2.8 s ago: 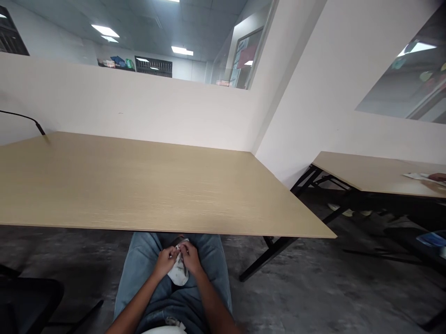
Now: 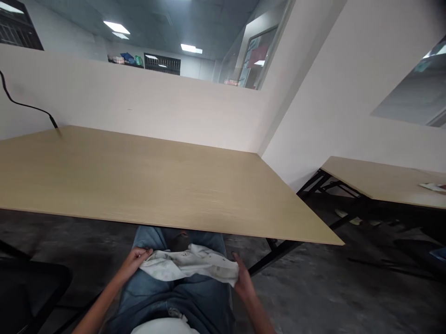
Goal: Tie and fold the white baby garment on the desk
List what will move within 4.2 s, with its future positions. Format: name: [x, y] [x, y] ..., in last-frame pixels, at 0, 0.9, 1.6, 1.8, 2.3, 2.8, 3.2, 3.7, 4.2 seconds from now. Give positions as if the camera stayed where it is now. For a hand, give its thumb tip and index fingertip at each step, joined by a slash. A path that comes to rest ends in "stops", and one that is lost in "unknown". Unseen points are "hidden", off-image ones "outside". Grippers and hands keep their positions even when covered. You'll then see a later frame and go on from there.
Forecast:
white patterned baby shirt: [189, 264] [181, 269] [185, 254] [191, 227] [196, 191] [194, 188] [199, 188] [200, 192] [199, 193]
left hand: [154, 250]/[143, 263] [151, 248]/[149, 251] [134, 214]/[135, 212] [149, 183]/[150, 182] [171, 167]/[172, 166] [168, 163]/[165, 167] [189, 155]/[186, 160] [183, 166]/[180, 171] [187, 185]/[179, 184]
right hand: [231, 255]/[226, 258] [219, 263]/[221, 266] [253, 233]/[249, 232] [244, 201]/[243, 207] [227, 176]/[229, 183] [231, 173]/[231, 178] [230, 175]/[229, 178] [221, 174]/[216, 170] [220, 188]/[223, 189]

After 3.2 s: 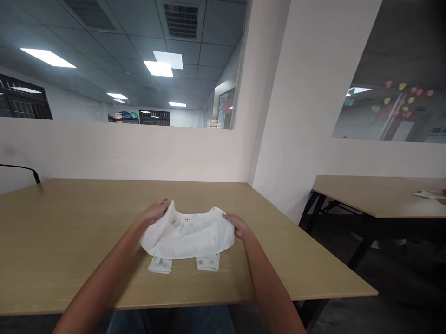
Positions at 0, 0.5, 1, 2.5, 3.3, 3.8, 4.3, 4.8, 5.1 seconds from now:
left hand: [173, 200]/[171, 205] [168, 212]/[166, 217] [173, 236]/[165, 235] [161, 218]/[162, 219] [158, 221]/[159, 220] [159, 222]/[160, 218] [161, 222]/[164, 220] stops
right hand: [221, 216]/[221, 218] [209, 217]/[204, 212] [212, 235]/[217, 234] [226, 225]/[225, 220] [225, 220]/[223, 222] [223, 221]/[223, 225] stops

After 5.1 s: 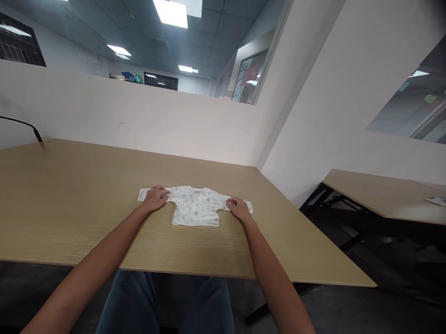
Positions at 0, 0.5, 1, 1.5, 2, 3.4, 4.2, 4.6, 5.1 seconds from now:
left hand: [166, 195]/[170, 193] [166, 196]/[170, 193] [168, 195]/[171, 194] [169, 195]/[171, 194] [168, 196]/[171, 194] [170, 192]/[171, 192] [184, 220]/[183, 220] [184, 203]/[183, 206] [170, 193]/[169, 196]
right hand: [228, 204]/[227, 202] [228, 204]/[226, 202] [228, 204]/[227, 203] [228, 204]/[227, 203] [228, 204]/[227, 203] [203, 217]/[209, 221] [207, 218]/[205, 220] [209, 205]/[208, 208] [230, 201]/[228, 199]

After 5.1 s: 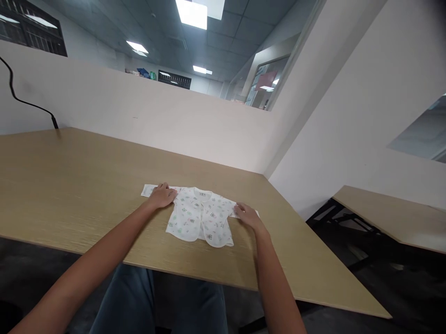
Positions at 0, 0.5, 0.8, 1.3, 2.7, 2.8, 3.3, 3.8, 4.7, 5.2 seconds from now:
left hand: [175, 192]/[174, 194] [173, 194]/[174, 190] [174, 195]/[175, 191] [175, 193]/[175, 191] [183, 195]/[181, 185] [191, 202]/[190, 190] [176, 189]/[174, 186] [171, 188]/[168, 183] [196, 197]/[195, 200] [198, 200]/[198, 202]
right hand: [235, 206]/[233, 204] [203, 201]/[200, 199] [204, 200]/[203, 201] [208, 210]/[206, 212] [224, 201]/[224, 195] [212, 202]/[213, 196] [226, 204]/[233, 201] [233, 202]/[240, 198] [204, 200]/[200, 198] [202, 200]/[200, 199]

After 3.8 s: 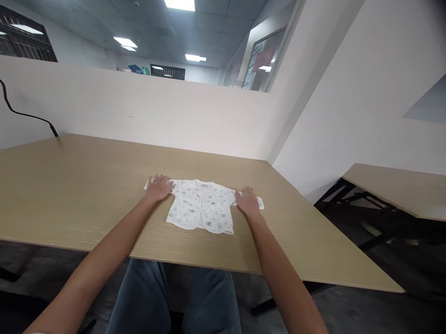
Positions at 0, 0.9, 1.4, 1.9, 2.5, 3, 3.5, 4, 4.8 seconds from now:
left hand: [173, 183]/[170, 178] [199, 190]/[198, 192] [200, 192]/[201, 194] [200, 193]/[202, 195] [200, 192]/[199, 196] [198, 196]/[199, 196] [201, 202]/[202, 203] stops
right hand: [237, 192]/[244, 187] [207, 192]/[203, 190] [205, 192]/[203, 191] [205, 194]/[205, 194] [206, 193]/[205, 194] [210, 198]/[205, 194] [207, 201]/[206, 203] stops

